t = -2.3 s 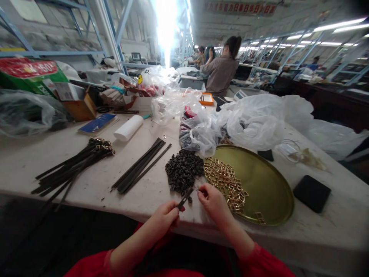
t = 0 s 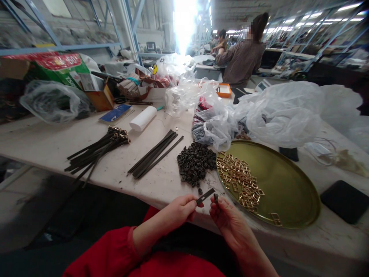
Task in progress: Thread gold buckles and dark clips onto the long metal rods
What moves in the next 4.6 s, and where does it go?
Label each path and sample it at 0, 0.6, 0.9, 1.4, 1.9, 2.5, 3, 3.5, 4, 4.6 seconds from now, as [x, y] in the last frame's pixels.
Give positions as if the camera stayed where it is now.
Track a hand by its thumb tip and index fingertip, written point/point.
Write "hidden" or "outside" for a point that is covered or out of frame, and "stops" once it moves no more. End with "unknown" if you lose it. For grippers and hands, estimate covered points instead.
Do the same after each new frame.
dark slotted strap: [200, 200] [198, 201] [197, 199] [196, 203] [200, 205] [198, 203] [195, 211] [206, 204] [203, 197] [202, 193]
small dark loop clip: [216, 198] [217, 195] [218, 195] [214, 200] [210, 202] [203, 200] [201, 210] [201, 204] hidden hidden
left hand: [197, 204]/[202, 209] [193, 208]/[203, 208] [192, 203]/[200, 198] [192, 207]/[196, 205] [194, 208]/[193, 221] [199, 202]/[197, 210] [198, 212]/[198, 218] [200, 210]/[196, 217] [200, 201]/[202, 206] [211, 199]/[204, 205]
right hand: [218, 199]/[216, 198] [219, 197]/[217, 190] [219, 197]/[219, 192] [217, 201]/[217, 197] [212, 203]/[212, 201] [206, 200]/[205, 201] [204, 210]/[203, 205] [204, 208]/[203, 203] [238, 185]/[239, 186] [215, 200]/[213, 195]

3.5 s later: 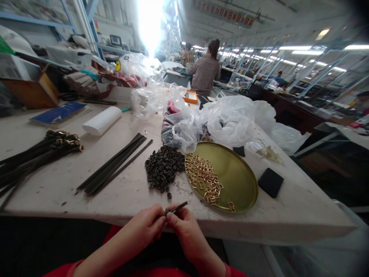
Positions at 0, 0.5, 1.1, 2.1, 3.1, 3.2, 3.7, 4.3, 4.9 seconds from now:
dark slotted strap: [172, 212] [169, 205] [166, 201] [161, 204] [165, 210] [162, 212] [160, 215] [160, 222] [154, 222]
gold buckle: hidden hidden [174, 207] [167, 211] [174, 207] [170, 210] [167, 218] [166, 223] [162, 222]
left hand: [165, 220]/[162, 229] [165, 210]/[168, 215] [174, 206]/[169, 213] [167, 209]/[163, 217] [165, 214]/[167, 225] [167, 214]/[168, 223] [167, 219]/[168, 224] [164, 225]/[160, 229] [160, 225]/[162, 228]
right hand: [168, 217]/[169, 211] [202, 185]/[203, 186] [179, 206]/[177, 201] [173, 214]/[170, 204] [175, 209]/[176, 202] [174, 211]/[175, 205] [170, 215]/[170, 216] [174, 228]/[165, 215] [166, 230]/[167, 229]

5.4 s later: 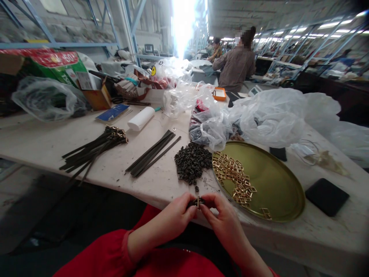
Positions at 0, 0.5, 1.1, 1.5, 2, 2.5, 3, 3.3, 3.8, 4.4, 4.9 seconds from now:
dark slotted strap: [192, 204] [195, 202] [197, 208] [185, 194] [185, 190] [188, 186] [192, 189] [193, 191] [193, 194] [193, 202] [191, 202]
gold buckle: [198, 203] [199, 203] [200, 209] [192, 194] [192, 189] hidden hidden hidden hidden [196, 198] [200, 202]
small dark loop clip: hidden hidden hidden hidden [201, 176] [199, 184] [199, 187] [198, 189] [197, 192] [199, 207] [196, 211]
left hand: [197, 206]/[199, 209] [194, 201]/[196, 211] [198, 213]/[209, 206] [191, 197]/[196, 196] [190, 191]/[193, 192] [193, 184]/[194, 190] [192, 189]/[194, 193] [193, 192]/[195, 197] [194, 196]/[198, 198] [196, 203]/[201, 193] [196, 203]/[191, 197]
right hand: [201, 205]/[200, 202] [205, 208]/[200, 201] [201, 202]/[201, 198] [204, 179]/[201, 178] [203, 177]/[199, 177] [200, 185]/[201, 186] [200, 190]/[202, 191] [199, 191]/[201, 192] [199, 193]/[199, 193] [203, 199]/[198, 193] [200, 204]/[198, 200]

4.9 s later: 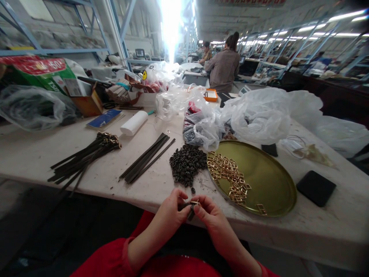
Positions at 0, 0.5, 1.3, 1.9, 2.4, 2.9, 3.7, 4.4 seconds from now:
dark slotted strap: [186, 205] [186, 210] [190, 214] [188, 213] [191, 218] [186, 221] [192, 229] [129, 162]
gold buckle: [195, 204] [196, 208] [199, 209] [198, 213] [198, 215] [198, 218] [163, 172] [146, 150]
left hand: [192, 205]/[187, 200] [190, 212]/[188, 215] [191, 214]/[189, 217] [191, 217]/[187, 224] [193, 223]/[189, 234] [187, 221]/[189, 224] [195, 226]/[189, 241] [134, 155]/[136, 157]
right hand: [194, 206]/[193, 202] [198, 201]/[201, 204] [200, 206]/[193, 199] [201, 205]/[195, 204] [192, 220]/[193, 223] [198, 211]/[200, 217] [198, 220]/[191, 213] [191, 196]/[188, 191]

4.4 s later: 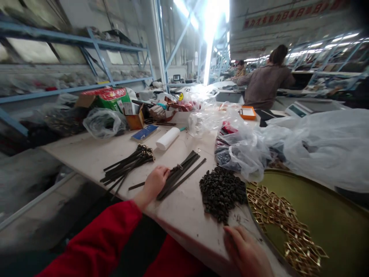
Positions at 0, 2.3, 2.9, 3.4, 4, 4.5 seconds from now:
dark slotted strap: [163, 177] [139, 145] hidden hidden hidden hidden
bundle of dark straps with gold buckles: [130, 163] [132, 149] [135, 154] stops
dark slotted strap: hidden hidden [204, 245] [221, 263] [207, 237] [212, 247]
small dark loop clip: hidden hidden hidden hidden [229, 217] [242, 224]
left hand: [169, 171]/[169, 173] [141, 151]/[138, 151] [198, 245]/[193, 263] [228, 273]/outside [212, 247]/[215, 246] [216, 256]/[220, 255]

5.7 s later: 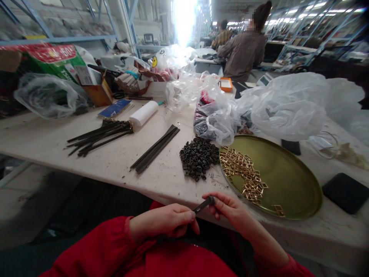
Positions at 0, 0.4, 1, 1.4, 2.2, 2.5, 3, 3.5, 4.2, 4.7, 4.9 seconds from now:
dark slotted strap: [197, 210] [200, 212] [204, 198] [204, 185] [198, 185] [196, 187] [199, 186] [196, 191] [197, 193] [196, 193] [194, 190]
small dark loop clip: [212, 201] [207, 205] [199, 199] hidden hidden hidden hidden hidden hidden hidden hidden
gold buckle: hidden hidden hidden [238, 169] [209, 193] [207, 196] [206, 194] [206, 195] [204, 192] [202, 198] [201, 199]
left hand: [198, 213]/[200, 234] [200, 216]/[201, 236] [201, 201]/[202, 204] [201, 185]/[201, 196] [209, 188]/[203, 193] [205, 192]/[201, 196] [206, 188]/[202, 198] [206, 198]/[203, 202] [204, 198]/[201, 201] [201, 197]/[201, 198] [200, 195]/[199, 193]
right hand: [211, 198]/[203, 198] [209, 204]/[199, 203] [199, 201]/[197, 201] [240, 172]/[238, 170] [211, 194]/[207, 187] [208, 197]/[204, 191] [211, 195]/[204, 193] [206, 198]/[204, 191] [206, 196]/[202, 189] [202, 197]/[197, 187] [204, 195]/[197, 187]

